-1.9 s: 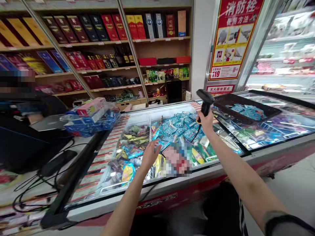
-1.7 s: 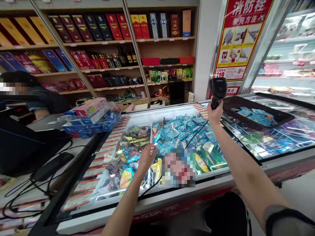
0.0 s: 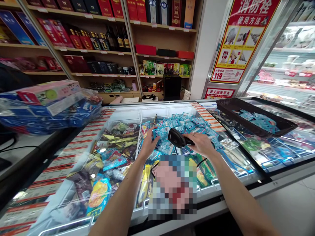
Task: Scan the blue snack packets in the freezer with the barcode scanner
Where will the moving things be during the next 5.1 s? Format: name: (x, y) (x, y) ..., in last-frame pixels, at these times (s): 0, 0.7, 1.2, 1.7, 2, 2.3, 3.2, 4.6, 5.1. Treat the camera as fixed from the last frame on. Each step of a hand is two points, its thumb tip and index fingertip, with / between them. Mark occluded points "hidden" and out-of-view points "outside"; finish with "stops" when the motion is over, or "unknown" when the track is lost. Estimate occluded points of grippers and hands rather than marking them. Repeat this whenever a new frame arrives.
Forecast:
blue snack packet: (160, 132) (161, 133) (153, 130) (124, 148) (116, 149) stops
left hand: (159, 136)/(157, 128) (158, 136)/(157, 127) (150, 133)/(145, 126) (115, 150)/(109, 143) (110, 151)/(102, 145) (119, 149)/(111, 143) (168, 146)/(158, 140) (159, 142)/(157, 135) (159, 142)/(157, 135)
right hand: (189, 143)/(184, 136) (190, 144)/(186, 138) (189, 148)/(186, 138) (188, 145)/(184, 135) (188, 147)/(183, 137) (192, 146)/(189, 139) (189, 148)/(188, 140) (188, 149)/(185, 142) (188, 149)/(186, 142)

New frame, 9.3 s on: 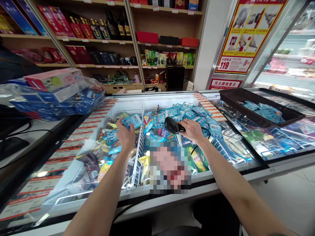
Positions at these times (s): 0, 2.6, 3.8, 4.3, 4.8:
blue snack packet: hidden (156, 116) (157, 116) (146, 112) (135, 118)

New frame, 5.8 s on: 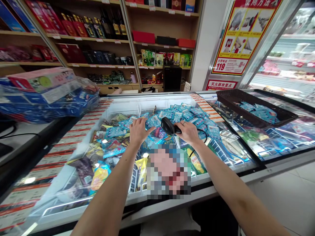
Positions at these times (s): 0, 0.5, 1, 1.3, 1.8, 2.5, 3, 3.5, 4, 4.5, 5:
blue snack packet: (153, 122) (152, 121) (152, 121) (152, 120) (152, 121) (141, 117) (134, 122) (132, 120) (132, 120) (132, 120) hidden
left hand: (155, 127)/(148, 120) (150, 125)/(149, 117) (149, 124)/(148, 116) (149, 124)/(148, 117) (149, 124)/(148, 117) (142, 123)/(138, 114) (145, 124)/(146, 121) (151, 123)/(150, 116) (154, 126)/(156, 121) (155, 127)/(149, 117) (146, 123)/(140, 117)

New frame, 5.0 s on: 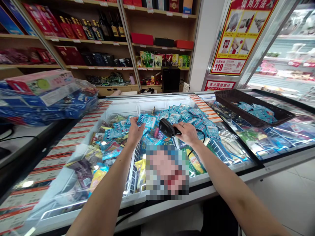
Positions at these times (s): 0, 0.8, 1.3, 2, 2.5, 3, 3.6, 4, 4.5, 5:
black barcode scanner: (168, 128) (168, 129) (169, 127) (177, 120) (179, 118) (179, 117) (178, 118) (174, 121) (170, 127) (169, 128)
blue snack packet: (147, 121) (140, 121) (136, 121) (127, 124) (129, 123) (129, 123) (129, 123) hidden hidden hidden
blue snack packet: hidden hidden hidden hidden hidden hidden (160, 121) (150, 123) stops
right hand: (175, 133)/(174, 126) (174, 135)/(174, 127) (177, 131)/(175, 124) (181, 126)/(183, 120) (183, 125)/(185, 117) (184, 124)/(186, 118) (183, 125)/(184, 118) (180, 127)/(180, 120) (176, 132)/(175, 125) (175, 133)/(174, 127)

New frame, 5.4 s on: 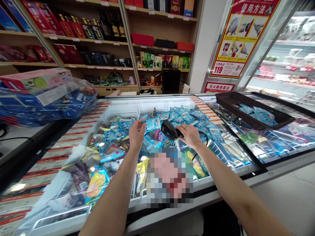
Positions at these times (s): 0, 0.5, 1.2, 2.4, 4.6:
black barcode scanner: (171, 130) (172, 129) (173, 128) (176, 123) (168, 134)
blue snack packet: (152, 124) (149, 124) (128, 128) stops
left hand: (146, 124)/(145, 121) (142, 125)/(140, 121) (141, 134)/(142, 130) (169, 137)/(163, 127) (151, 126)/(149, 124)
right hand: (177, 136)/(177, 128) (178, 134)/(177, 127) (179, 133)/(178, 126) (181, 129)/(181, 123) (177, 138)/(173, 130)

